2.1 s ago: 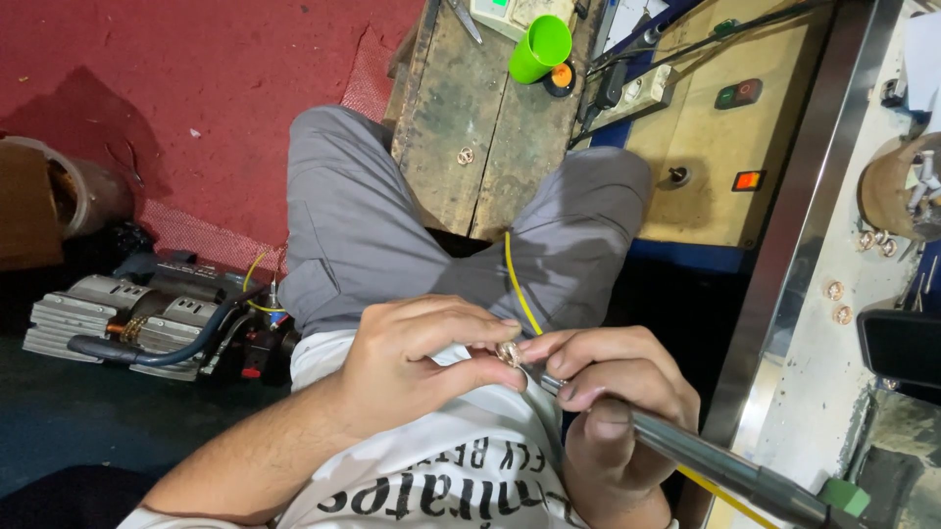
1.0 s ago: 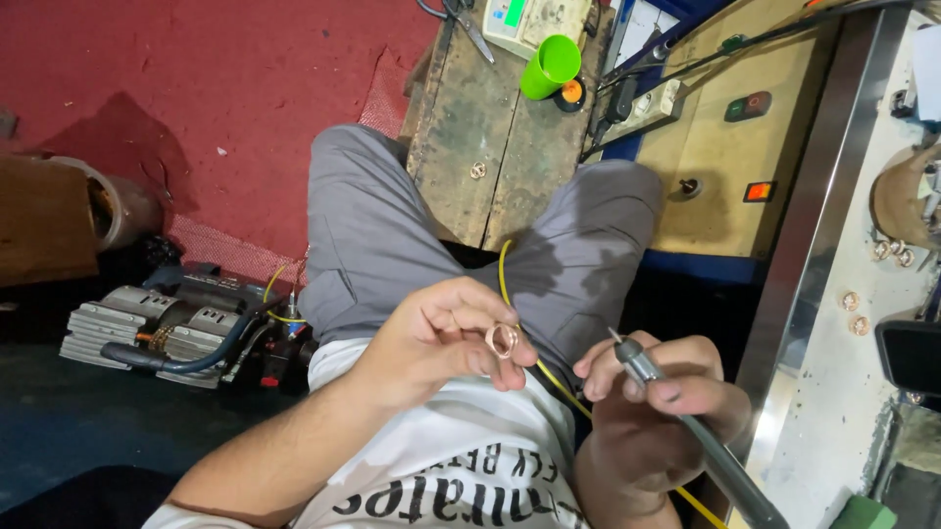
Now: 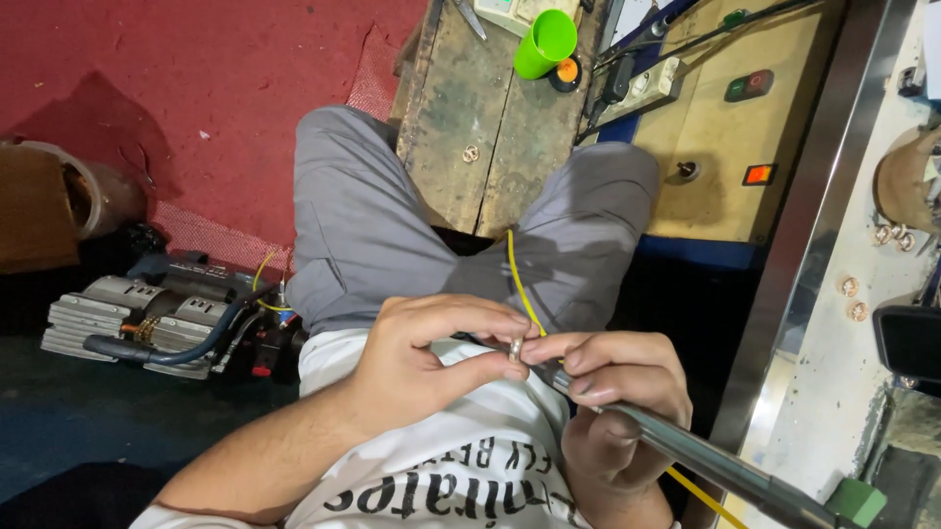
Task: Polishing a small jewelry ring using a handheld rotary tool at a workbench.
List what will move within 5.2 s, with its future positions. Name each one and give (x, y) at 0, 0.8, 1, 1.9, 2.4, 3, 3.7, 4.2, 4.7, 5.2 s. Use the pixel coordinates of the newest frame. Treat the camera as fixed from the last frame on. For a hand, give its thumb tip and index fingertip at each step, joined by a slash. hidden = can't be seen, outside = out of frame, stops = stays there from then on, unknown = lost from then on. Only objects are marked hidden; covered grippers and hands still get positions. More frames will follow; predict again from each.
right hand: (631, 428)/(586, 394) (610, 421)/(574, 393) (608, 415)/(573, 394) (610, 413)/(573, 390) (603, 412)/(572, 392) (604, 416)/(569, 392) (611, 404)/(572, 387) (605, 408)/(570, 390) stops

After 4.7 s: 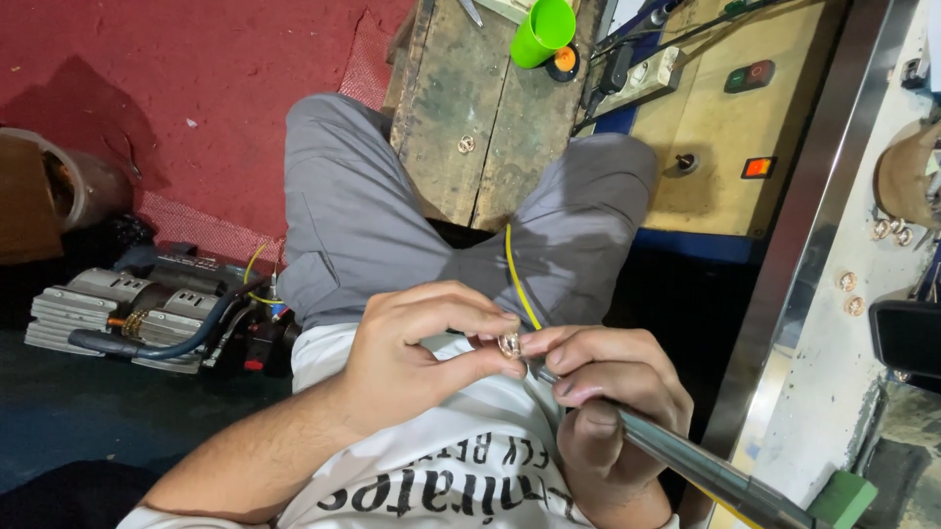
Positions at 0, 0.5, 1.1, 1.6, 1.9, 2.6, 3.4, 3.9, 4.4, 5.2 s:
left hand: (523, 369)/(508, 332) (526, 374)/(514, 337) (526, 372)/(516, 336) (528, 376)/(516, 339) (526, 372)/(512, 338) (512, 350)/(505, 332) (521, 359)/(504, 331) (525, 362)/(507, 330) (523, 368)/(509, 327) (527, 372)/(506, 329)

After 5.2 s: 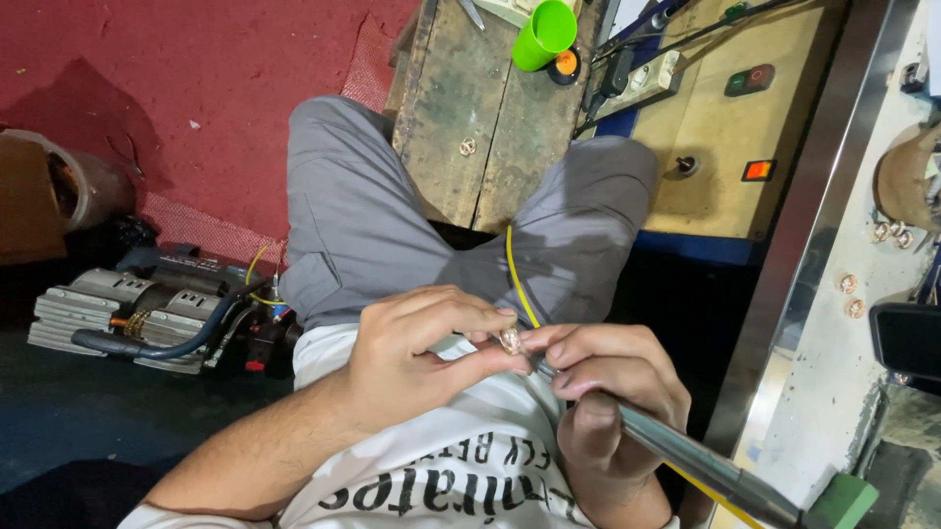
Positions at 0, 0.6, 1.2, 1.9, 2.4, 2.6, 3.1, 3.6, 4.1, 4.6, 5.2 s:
metal handheld rotary tool: (668, 444) (662, 445) (662, 444) (666, 444) (659, 448) (661, 444) (672, 436) (668, 443) (698, 432) (634, 411) (614, 402)
right hand: (610, 411)/(568, 388) (604, 411)/(565, 393) (605, 412)/(564, 389) (605, 414)/(566, 394) (598, 413)/(559, 395) (598, 406)/(559, 390) (611, 398)/(567, 385) (603, 404)/(563, 396) (711, 443)/(655, 398) (595, 394)/(603, 382) (577, 372)/(585, 358)

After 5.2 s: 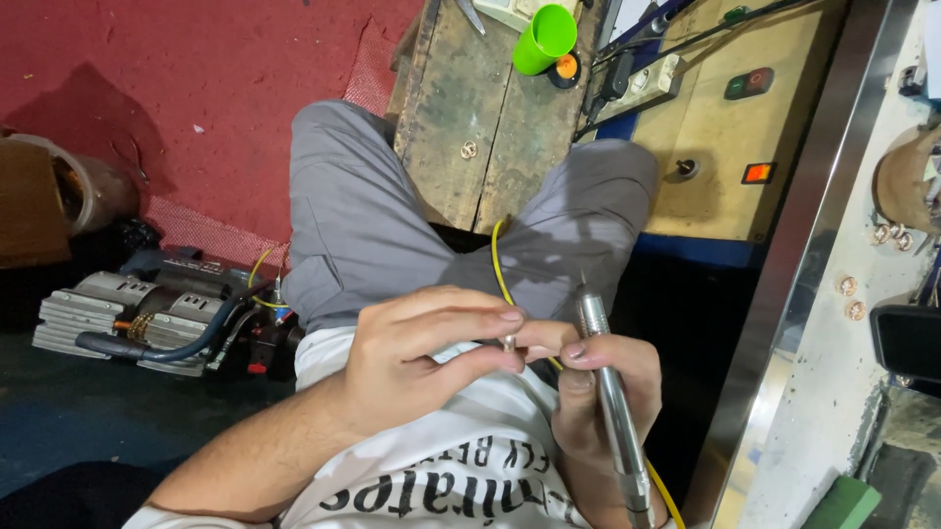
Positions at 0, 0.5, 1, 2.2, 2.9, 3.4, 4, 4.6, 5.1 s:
metal handheld rotary tool: (613, 404) (705, 437) (681, 452) stops
right hand: (577, 374)/(585, 360) (673, 427)/(604, 377) (629, 434)/(575, 395) (624, 424)/(575, 392) (620, 419)/(573, 394) stops

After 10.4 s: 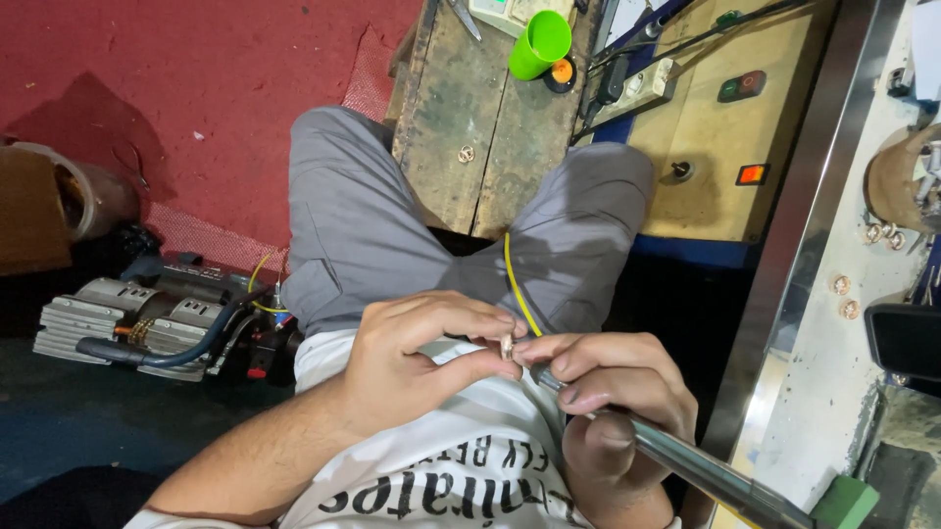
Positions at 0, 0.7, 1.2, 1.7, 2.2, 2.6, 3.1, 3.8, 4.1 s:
right hand: (621, 434)/(573, 401) (607, 422)/(566, 396) (605, 423)/(563, 394) (611, 419)/(567, 392) (613, 421)/(570, 393) (607, 428)/(562, 396) (616, 416)/(570, 393) stops

